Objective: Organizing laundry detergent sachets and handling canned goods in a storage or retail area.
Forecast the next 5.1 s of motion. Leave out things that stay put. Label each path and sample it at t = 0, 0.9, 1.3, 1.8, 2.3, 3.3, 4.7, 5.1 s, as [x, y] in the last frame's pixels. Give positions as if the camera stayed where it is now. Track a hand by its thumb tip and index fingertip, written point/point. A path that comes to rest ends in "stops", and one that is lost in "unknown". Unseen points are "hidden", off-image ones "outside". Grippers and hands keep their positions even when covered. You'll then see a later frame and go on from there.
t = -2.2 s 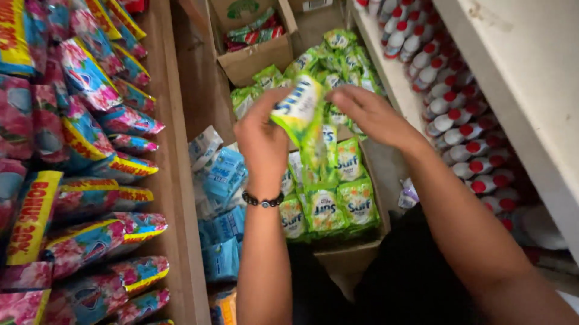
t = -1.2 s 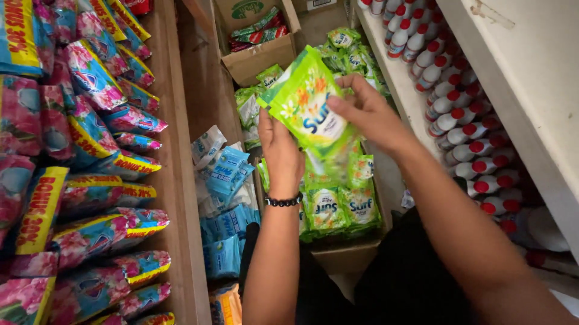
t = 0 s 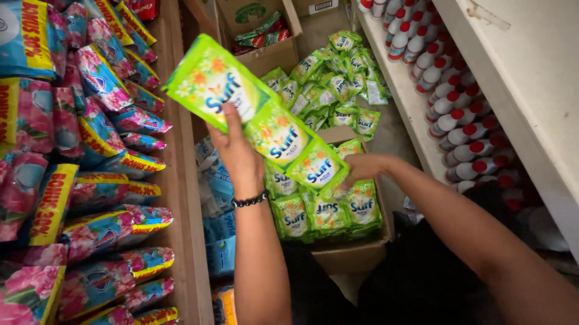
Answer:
green Surf sachet strip: [262, 126] [323, 116] [339, 122] [325, 126] [306, 162] [286, 197] stops
left hand: [227, 107]/[221, 94] [315, 124]/[311, 106] [323, 130]/[324, 110] [316, 115]/[311, 101] [283, 125]/[313, 137] [284, 183]/[265, 156] [346, 127]/[341, 123] [346, 149]/[342, 149]
right hand: [344, 188]/[342, 179] [340, 100]/[336, 75] [339, 97]/[342, 86] [329, 123]/[329, 96] [320, 176]/[308, 154] [299, 231]/[284, 205] [366, 143]/[364, 141] [357, 148]/[358, 143]

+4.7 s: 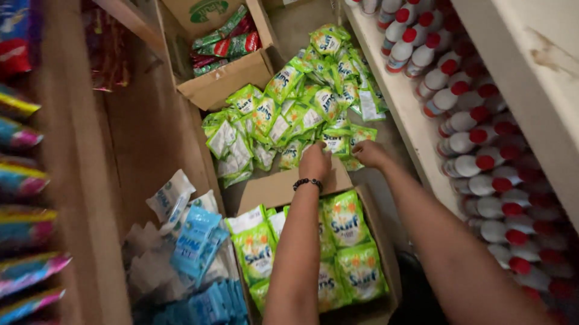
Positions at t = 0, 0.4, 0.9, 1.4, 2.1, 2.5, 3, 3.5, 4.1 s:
green Surf sachet strip: [337, 143] [337, 144] [329, 133] [315, 139] outside outside outside outside [200, 306]
left hand: [330, 151]/[324, 144] [332, 170]/[328, 169] [316, 140]/[306, 138] [279, 130]/[268, 118] [215, 224]/[211, 198] [169, 302]/[176, 285] [172, 297]/[176, 265] [256, 294]/[248, 246] outside/[84, 277]
right hand: [355, 156]/[353, 152] [345, 160]/[346, 152] [323, 133]/[328, 134] [328, 66]/[327, 71] outside [349, 300]/[346, 278] outside/[251, 265] [289, 281]/[288, 220] [336, 252]/[347, 239]

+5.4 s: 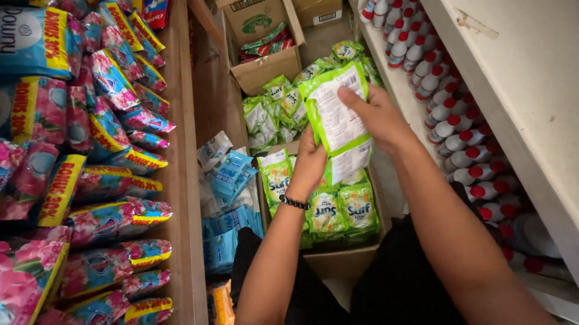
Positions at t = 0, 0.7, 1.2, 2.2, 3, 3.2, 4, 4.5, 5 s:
green Surf sachet strip: [340, 122] [327, 126] [334, 135] [353, 188] [350, 197] [352, 222] stops
green Surf sachet strip: hidden hidden hidden [314, 127] [314, 127] [314, 127] [314, 127] [313, 128] [328, 93]
left hand: [331, 136]/[326, 115] [310, 118]/[300, 108] [285, 115]/[300, 140] [336, 177]/[324, 146] [341, 180]/[349, 156] [325, 154]/[320, 138] [307, 170]/[304, 171] [322, 176]/[319, 170] [335, 148]/[319, 128]
right hand: [345, 91]/[350, 73] [330, 109]/[325, 103] [333, 115]/[329, 109] [374, 229]/[360, 221] [358, 213]/[350, 184] [362, 152]/[360, 150] [335, 185]/[333, 184] [342, 172]/[340, 171] [337, 96]/[336, 91]

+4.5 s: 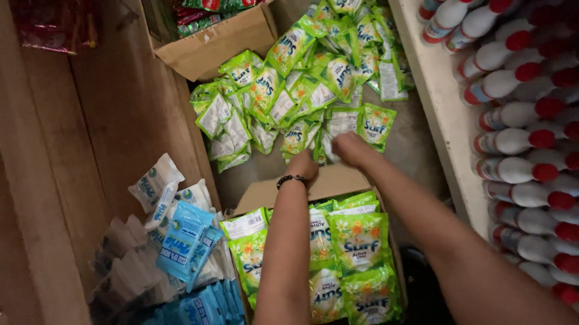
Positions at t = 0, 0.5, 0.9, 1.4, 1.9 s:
green Surf sachet strip: [308, 140] [349, 139] hidden hidden hidden
left hand: [316, 163]/[310, 152] [336, 145]/[312, 114] [362, 161]/[322, 107] outside/[113, 256] outside
right hand: [340, 153]/[336, 151] [339, 69]/[339, 61] unknown

